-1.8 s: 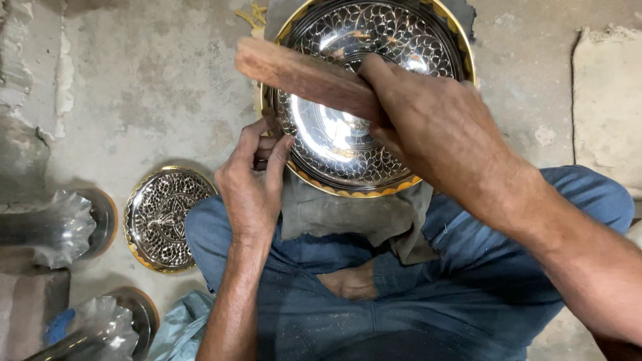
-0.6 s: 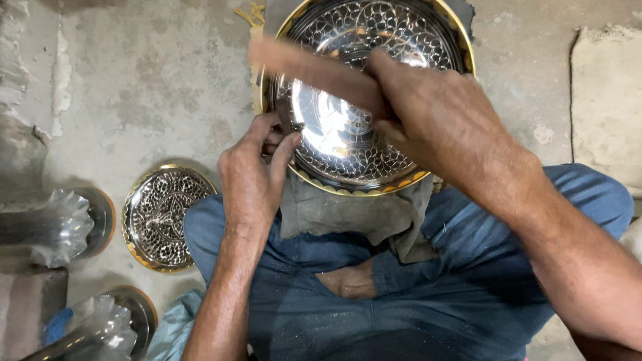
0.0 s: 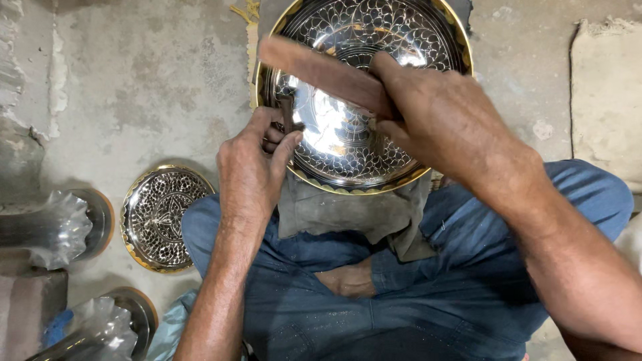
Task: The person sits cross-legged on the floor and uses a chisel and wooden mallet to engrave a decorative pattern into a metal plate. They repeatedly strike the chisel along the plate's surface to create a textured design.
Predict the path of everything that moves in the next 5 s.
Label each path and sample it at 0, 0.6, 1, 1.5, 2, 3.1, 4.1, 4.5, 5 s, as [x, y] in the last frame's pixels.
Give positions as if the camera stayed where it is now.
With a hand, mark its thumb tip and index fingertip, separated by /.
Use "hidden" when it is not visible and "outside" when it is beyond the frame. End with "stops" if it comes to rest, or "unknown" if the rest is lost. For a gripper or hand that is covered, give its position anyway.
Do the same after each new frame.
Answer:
wooden mallet stick: [361, 89] [370, 101] [372, 107] [379, 112] [494, 164] outside outside outside outside
small metal chisel: [287, 114] [296, 113] [298, 116] [296, 117] [281, 123] [222, 84] [199, 42] [220, 15] [209, 146]
large gold-rimmed engraved plate: [363, 86] [363, 86] [363, 86] [363, 86] [363, 86] [351, 98] [346, 95] stops
rope with knotted rag: hidden [352, 121] [352, 121] [352, 121] [322, 152] [311, 65] [335, 25] [347, 2] [360, 11]
left hand: [297, 136]/[286, 124] [302, 138]/[291, 117] [303, 138]/[296, 116] [302, 141]/[295, 118] [290, 144]/[281, 129] [234, 83]/[221, 75] [228, 33]/[235, 42] [250, 1]/outside [212, 156]/[215, 135]
right hand: [382, 116]/[383, 87] [387, 134]/[390, 100] [394, 131]/[392, 99] [401, 135]/[406, 112] [436, 170]/[477, 138] [432, 27]/outside [432, 31]/outside [423, 29]/outside [417, 38]/outside

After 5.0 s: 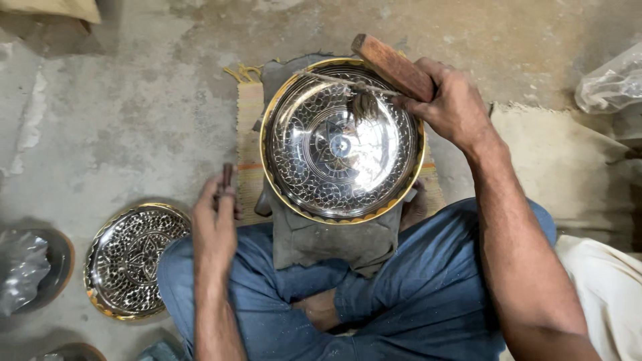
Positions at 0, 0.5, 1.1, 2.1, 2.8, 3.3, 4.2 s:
wooden mallet stick: [407, 76] [448, 150] [359, 176] [364, 151] stops
small metal chisel: [227, 178] [232, 199] [263, 171] [268, 190] stops
left hand: [230, 186]/[231, 169] [237, 198]/[230, 186] [276, 179]/[254, 164] [281, 183]/[262, 172] [286, 179]/[270, 171] stops
right hand: [396, 107]/[412, 80] [417, 165]/[440, 149] [374, 200]/[362, 150] [363, 163]/[351, 125] [368, 153]/[350, 122] [362, 155]/[347, 119] [366, 158]/[348, 120]

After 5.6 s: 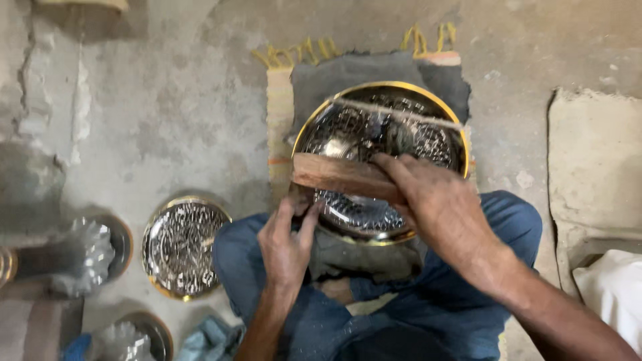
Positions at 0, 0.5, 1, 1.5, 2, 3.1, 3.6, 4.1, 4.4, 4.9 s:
wooden mallet stick: [376, 183] [398, 180] [382, 177] [398, 180] [386, 177] [392, 188] [392, 192] [395, 185] [383, 190] [379, 198]
small metal chisel: [302, 204] [301, 210] [303, 202] [309, 198] [315, 189] [322, 190] [326, 194] [330, 190] [321, 204] [299, 242]
left hand: [316, 206]/[302, 199] [314, 206]/[300, 193] [316, 202]/[302, 193] [321, 202]/[308, 190] [323, 200]/[309, 189] [329, 203]/[318, 184] [333, 207]/[322, 191] [332, 208]/[324, 192] [327, 215]/[319, 197] [316, 226]/[303, 219]
right hand: [395, 200]/[380, 157] [407, 196]/[383, 153] [398, 196]/[382, 155] [404, 192]/[389, 155] [396, 198]/[393, 164] [404, 202]/[409, 188] [402, 207]/[408, 191] [406, 211]/[408, 195] [397, 207]/[402, 186] [390, 197]/[382, 177]

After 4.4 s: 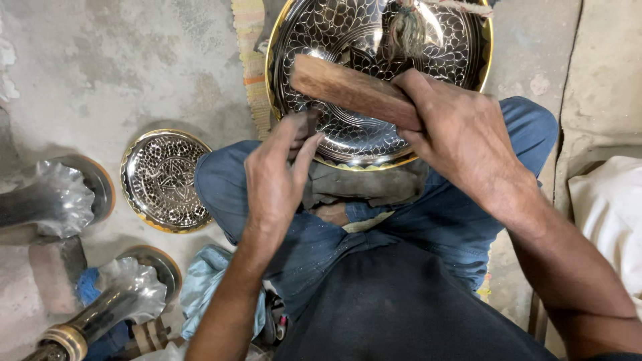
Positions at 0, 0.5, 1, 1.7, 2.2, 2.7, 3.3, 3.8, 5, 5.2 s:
wooden mallet stick: [386, 102] [383, 112] [399, 115] [385, 124] [402, 112] [381, 118] [383, 111] [401, 98] [383, 97] [376, 88]
small metal chisel: [310, 124] [289, 171] [287, 179] [288, 186] [288, 178] [289, 172] [291, 164] [304, 139] [311, 123] [312, 120]
left hand: [318, 138]/[307, 116] [307, 152]/[291, 144] [301, 159]/[287, 153] [303, 164]/[287, 158] [305, 158]/[288, 152] [305, 157]/[287, 148] [312, 149]/[294, 142] [316, 142]/[302, 133] [325, 136]/[309, 125] [326, 138]/[309, 128]
right hand: [403, 122]/[409, 95] [395, 110]/[386, 83] [385, 117]/[382, 99] [391, 119]/[380, 100] [393, 110]/[384, 94] [394, 115]/[386, 93] [401, 108]/[394, 92] [402, 101]/[398, 81] stops

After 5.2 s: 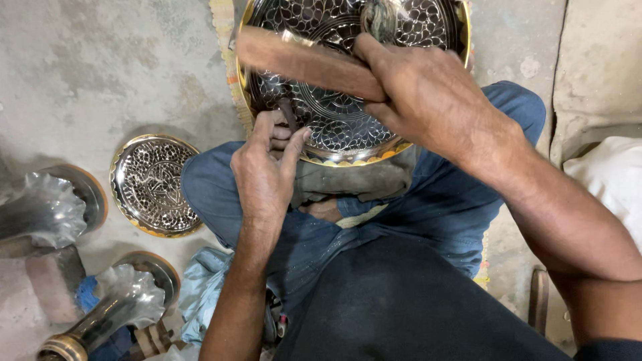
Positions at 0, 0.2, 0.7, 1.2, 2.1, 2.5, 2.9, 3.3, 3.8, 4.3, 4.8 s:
wooden mallet stick: [351, 76] [354, 82] [381, 89] [364, 83] [384, 103] [362, 119] [357, 123] [375, 106] [373, 107] [373, 109] [388, 107]
small metal chisel: [289, 114] [289, 115] [295, 123] [297, 116] [292, 145] [290, 197] [290, 201] [287, 196] [288, 197] [289, 197] hidden
left hand: [305, 132]/[286, 122] [305, 132]/[288, 121] [308, 133]/[291, 122] [310, 134]/[293, 122] [308, 144]/[293, 132] [305, 171]/[285, 166] [303, 177]/[286, 170] [303, 171]/[289, 163] [300, 173]/[286, 166] [303, 175]/[290, 169] [299, 176]/[291, 169]
right hand: [378, 90]/[372, 70] [386, 90]/[378, 73] [384, 96]/[380, 76] [386, 104]/[388, 86] [389, 106]/[385, 85] [348, 121]/[349, 99] [354, 115]/[352, 95] [365, 99]/[349, 78] [377, 94]/[368, 79] [358, 116]/[366, 100] [355, 118]/[368, 102]

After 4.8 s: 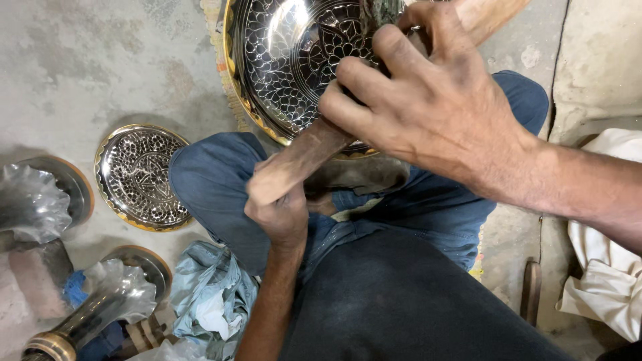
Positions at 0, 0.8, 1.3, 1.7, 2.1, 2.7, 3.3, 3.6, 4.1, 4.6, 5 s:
wooden mallet stick: [386, 94] [383, 95] [365, 96] [365, 81] [359, 80] [347, 77] [357, 64] [389, 69] [362, 72] [401, 80] [401, 83]
small metal chisel: hidden hidden [278, 172] [280, 154] [282, 138] [286, 129] [287, 115] [296, 122] [294, 116] [301, 118] [303, 120]
left hand: [292, 168]/[283, 161] [291, 162]/[281, 153] [295, 155]/[283, 147] [299, 143]/[290, 141] [302, 141]/[294, 141] [303, 136]/[294, 133] [309, 130]/[299, 119] [311, 129]/[301, 119] [312, 130]/[299, 123] [315, 130]/[308, 125] [316, 131]/[308, 125]
right hand: [351, 107]/[365, 89] [353, 104]/[364, 90] [373, 89]/[366, 72] [376, 74]/[371, 58] [376, 76]/[365, 55] [375, 80]/[364, 60] [384, 82]/[377, 57] [383, 76]/[381, 55] [384, 91]/[378, 55] [394, 92]/[391, 60] [394, 91]/[394, 65]

